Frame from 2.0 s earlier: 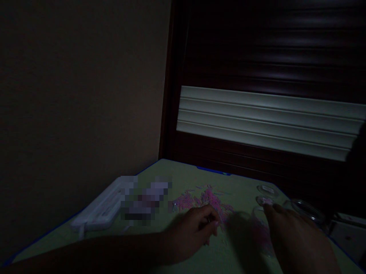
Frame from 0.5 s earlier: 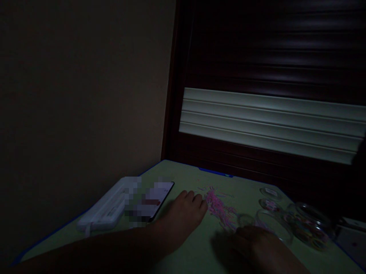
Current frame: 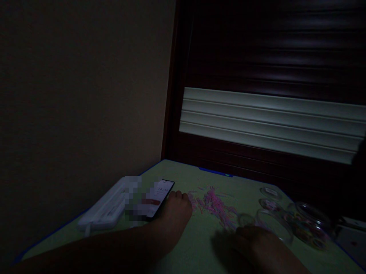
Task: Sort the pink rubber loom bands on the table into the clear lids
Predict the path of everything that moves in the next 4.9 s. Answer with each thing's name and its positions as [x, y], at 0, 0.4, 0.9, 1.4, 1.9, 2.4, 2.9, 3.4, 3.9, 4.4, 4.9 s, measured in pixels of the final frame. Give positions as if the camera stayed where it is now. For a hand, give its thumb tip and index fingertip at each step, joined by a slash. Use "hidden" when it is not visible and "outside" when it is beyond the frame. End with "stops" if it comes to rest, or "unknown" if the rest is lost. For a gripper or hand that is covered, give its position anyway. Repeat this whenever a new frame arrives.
left hand: [183, 205]/[184, 207] [187, 208]/[186, 209] [186, 209]/[187, 210] [186, 210]/[187, 212] [188, 207]/[191, 205] [188, 208]/[191, 206] [187, 208]/[191, 206] [190, 211]/[194, 211] [196, 214]/[200, 212] [208, 221]/[212, 225] [213, 227]/[218, 231]
right hand: [241, 249]/[232, 253] [239, 248]/[234, 253] [240, 250]/[232, 254] [240, 249]/[232, 254] [236, 248]/[233, 255] [238, 249]/[233, 254] [239, 249]/[231, 255] [240, 249]/[232, 255] [242, 247]/[232, 250] [248, 237]/[239, 242] [247, 236]/[238, 241]

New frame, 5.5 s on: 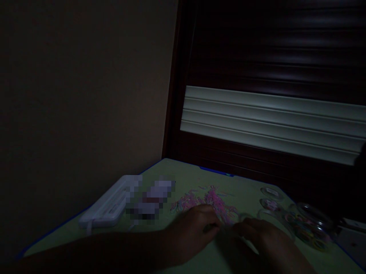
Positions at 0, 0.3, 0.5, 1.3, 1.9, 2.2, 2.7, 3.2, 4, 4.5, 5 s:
pink rubber loom band: [224, 226] [225, 230] [226, 231] [227, 231] [228, 227] [236, 222] hidden hidden hidden hidden hidden
left hand: [217, 230]/[222, 234] [217, 232]/[224, 236] [219, 235]/[225, 239] [219, 240]/[225, 244] [220, 233]/[225, 235] [221, 232]/[225, 235] [220, 233]/[224, 236] [220, 234]/[223, 237] [220, 233]/[224, 238] [219, 233]/[223, 236] [219, 231]/[222, 235]
right hand: [245, 242]/[234, 240] [245, 248]/[233, 247] [245, 247]/[233, 247] [251, 250]/[235, 251] [250, 239]/[235, 241] [254, 231]/[243, 234] [279, 228]/[259, 213] [297, 228]/[280, 222] [291, 230]/[274, 226] [282, 229]/[261, 215] [248, 242]/[239, 245]

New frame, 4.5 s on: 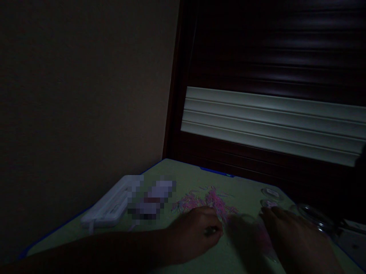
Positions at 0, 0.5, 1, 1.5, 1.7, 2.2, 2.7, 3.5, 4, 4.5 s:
left hand: [219, 233]/[223, 236] [219, 232]/[222, 235] [203, 219]/[207, 217] [192, 221]/[199, 212] [193, 221]/[199, 213] [193, 214]/[197, 211] [196, 211]/[199, 209] [209, 221]/[209, 223] [218, 225]/[218, 231] [222, 231]/[222, 235]
right hand: [282, 230]/[261, 216] [248, 243]/[239, 246] [241, 248]/[234, 253] [240, 249]/[234, 252] [239, 248]/[232, 251] [243, 250]/[233, 252] [242, 250]/[234, 253] [250, 246]/[235, 246] [247, 243]/[235, 245] [250, 244]/[235, 244]

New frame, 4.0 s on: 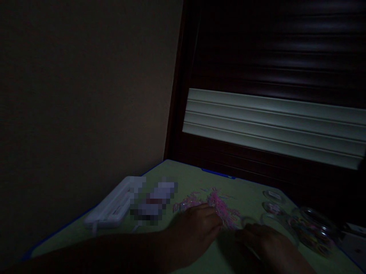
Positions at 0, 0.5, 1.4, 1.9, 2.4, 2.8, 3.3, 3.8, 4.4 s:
pink rubber loom band: [224, 227] [229, 231] [232, 234] [233, 233] [238, 227] hidden hidden hidden hidden
left hand: [220, 227]/[220, 233] [224, 234]/[224, 237] [226, 241]/[226, 248] [226, 243]/[226, 247] [227, 240]/[227, 243] stops
right hand: [249, 245]/[238, 248] [252, 247]/[237, 247] [243, 243]/[240, 252] [246, 244]/[241, 253] [259, 242]/[245, 245] [275, 234]/[252, 222] [296, 235]/[274, 219] [296, 235]/[274, 223] [278, 233]/[257, 219]

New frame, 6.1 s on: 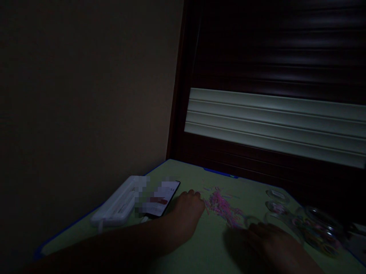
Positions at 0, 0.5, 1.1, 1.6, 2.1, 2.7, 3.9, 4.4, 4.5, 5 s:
left hand: [193, 211]/[198, 210] [194, 210]/[199, 210] [199, 209]/[205, 211] [200, 211]/[206, 209] [201, 209]/[206, 209] [200, 215]/[204, 213] [203, 213]/[209, 212] [223, 232]/[227, 235] [226, 235]/[229, 238] [230, 238]/[230, 241]
right hand: [257, 240]/[244, 242] [256, 244]/[244, 242] [257, 243]/[242, 240] [258, 243]/[243, 242] [256, 243]/[243, 243] [257, 245]/[243, 244] [256, 243]/[243, 243] [254, 239]/[244, 241] [253, 237]/[245, 242] [249, 238]/[245, 247]

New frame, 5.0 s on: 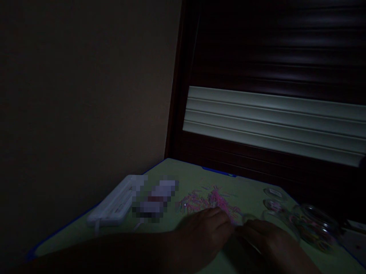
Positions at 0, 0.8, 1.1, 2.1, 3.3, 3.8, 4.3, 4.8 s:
left hand: [228, 237]/[228, 240] [229, 233]/[231, 234] [229, 231]/[230, 232] [229, 234]/[229, 234] [226, 235]/[225, 238] [230, 247]/[226, 247] [227, 247]/[224, 248] [229, 241]/[227, 242]
right hand: [247, 236]/[243, 245] [252, 238]/[245, 247] [255, 232]/[247, 240] [306, 230]/[286, 220] [269, 236]/[248, 232] [268, 237]/[250, 235] stops

